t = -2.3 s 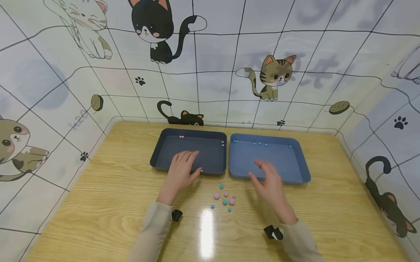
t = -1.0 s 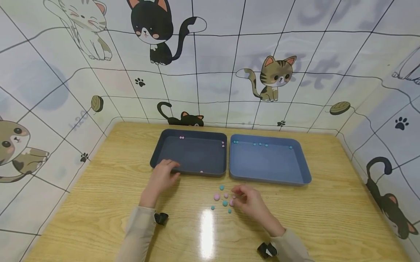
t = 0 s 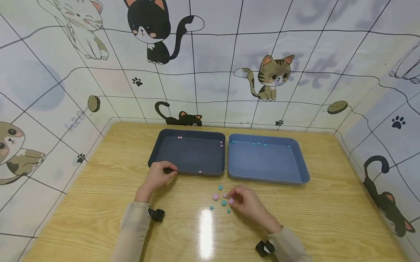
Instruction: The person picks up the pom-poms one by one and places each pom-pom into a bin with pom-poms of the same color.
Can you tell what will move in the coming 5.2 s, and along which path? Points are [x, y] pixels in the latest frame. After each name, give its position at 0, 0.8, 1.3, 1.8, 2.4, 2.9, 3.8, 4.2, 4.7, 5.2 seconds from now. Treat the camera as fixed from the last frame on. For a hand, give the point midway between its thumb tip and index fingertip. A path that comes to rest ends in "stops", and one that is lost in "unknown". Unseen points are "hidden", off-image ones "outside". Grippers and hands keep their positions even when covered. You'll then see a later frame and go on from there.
large pink pom-pom: [231, 201] [231, 201] [232, 197] [233, 194] [234, 194] [233, 190] [231, 179] [227, 176] [223, 170] [218, 164]
right hand: [231, 201] [231, 201] [232, 198] [234, 194] [234, 194] [233, 190] [232, 181] [228, 177] [224, 171] [219, 164]

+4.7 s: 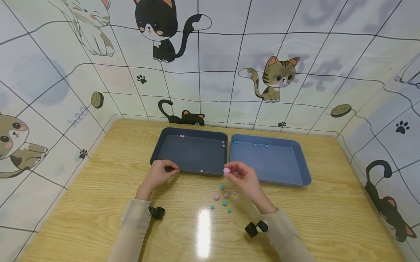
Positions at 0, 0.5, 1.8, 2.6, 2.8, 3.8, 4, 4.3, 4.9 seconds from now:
large pink pom-pom: [226, 170] [222, 164] [214, 151] [206, 141] [205, 140] [196, 141] [196, 142] [195, 142] [187, 159]
right hand: [228, 171] [223, 164] [215, 151] [209, 142] [208, 141] [200, 139] stops

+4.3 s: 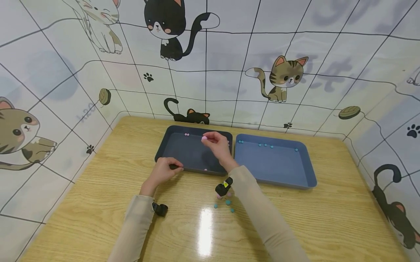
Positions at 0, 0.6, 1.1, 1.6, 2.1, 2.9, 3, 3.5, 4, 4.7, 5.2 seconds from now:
large pink pom-pom: [204, 138] [196, 157] stops
right hand: [205, 137] [207, 137] [209, 138] [213, 143] [217, 152] [219, 169] [219, 171] [220, 181] [220, 189] [219, 193] [219, 194]

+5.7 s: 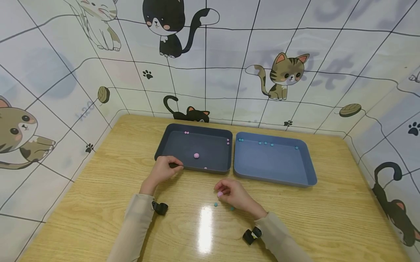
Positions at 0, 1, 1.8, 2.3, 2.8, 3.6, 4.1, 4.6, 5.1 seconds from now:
large pink pom-pom: [220, 194] [219, 181] [218, 169] [219, 161] [218, 153] [215, 143] [213, 140] stops
right hand: [219, 193] [219, 180] [220, 168] [220, 160] [219, 152] [217, 142] [215, 139] stops

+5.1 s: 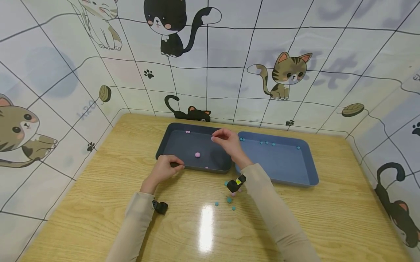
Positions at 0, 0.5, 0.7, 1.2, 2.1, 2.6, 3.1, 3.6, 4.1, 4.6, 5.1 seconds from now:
large pink pom-pom: [213, 138] [223, 168] stops
right hand: [215, 137] [218, 137] [221, 139] [227, 151] [232, 172] [234, 182] [233, 188] [233, 192] [232, 194] [232, 195] [230, 188]

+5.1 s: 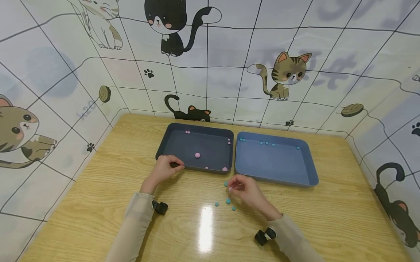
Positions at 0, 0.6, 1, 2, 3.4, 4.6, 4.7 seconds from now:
medium pink pom-pom: [230, 189] [228, 176] [224, 166] [217, 148] [211, 138] [196, 156] [196, 156]
right hand: [231, 188] [229, 174] [226, 164] [219, 147] [213, 135] stops

